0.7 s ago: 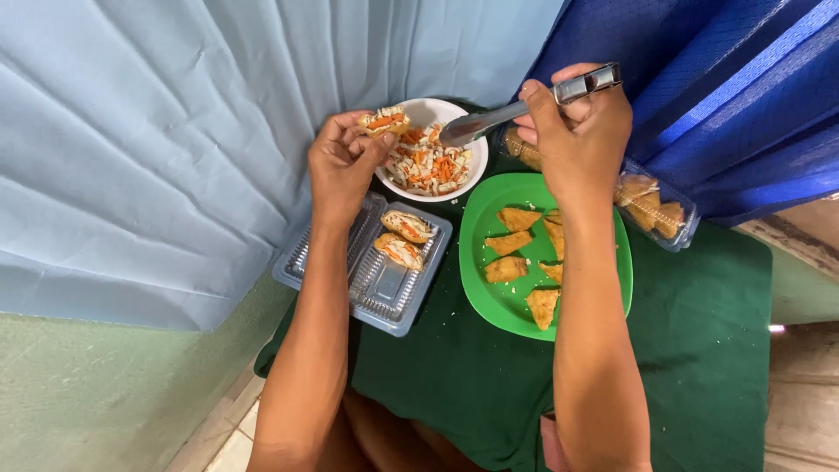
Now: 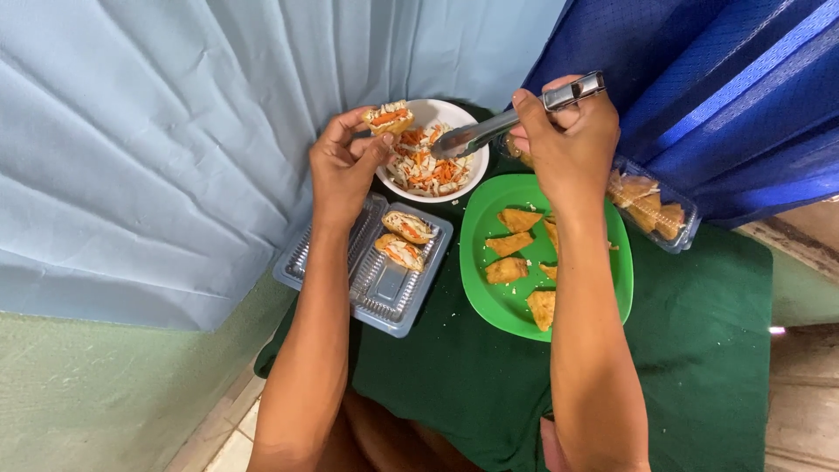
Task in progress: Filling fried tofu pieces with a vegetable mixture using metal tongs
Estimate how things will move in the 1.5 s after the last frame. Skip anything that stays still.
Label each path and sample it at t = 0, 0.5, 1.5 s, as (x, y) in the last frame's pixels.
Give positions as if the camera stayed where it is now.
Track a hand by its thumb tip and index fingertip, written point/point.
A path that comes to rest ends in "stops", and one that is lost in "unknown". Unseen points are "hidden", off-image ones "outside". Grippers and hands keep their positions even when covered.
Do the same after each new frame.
right hand: (521, 97)/(545, 95) (517, 102)/(536, 99) (553, 77)/(553, 83)

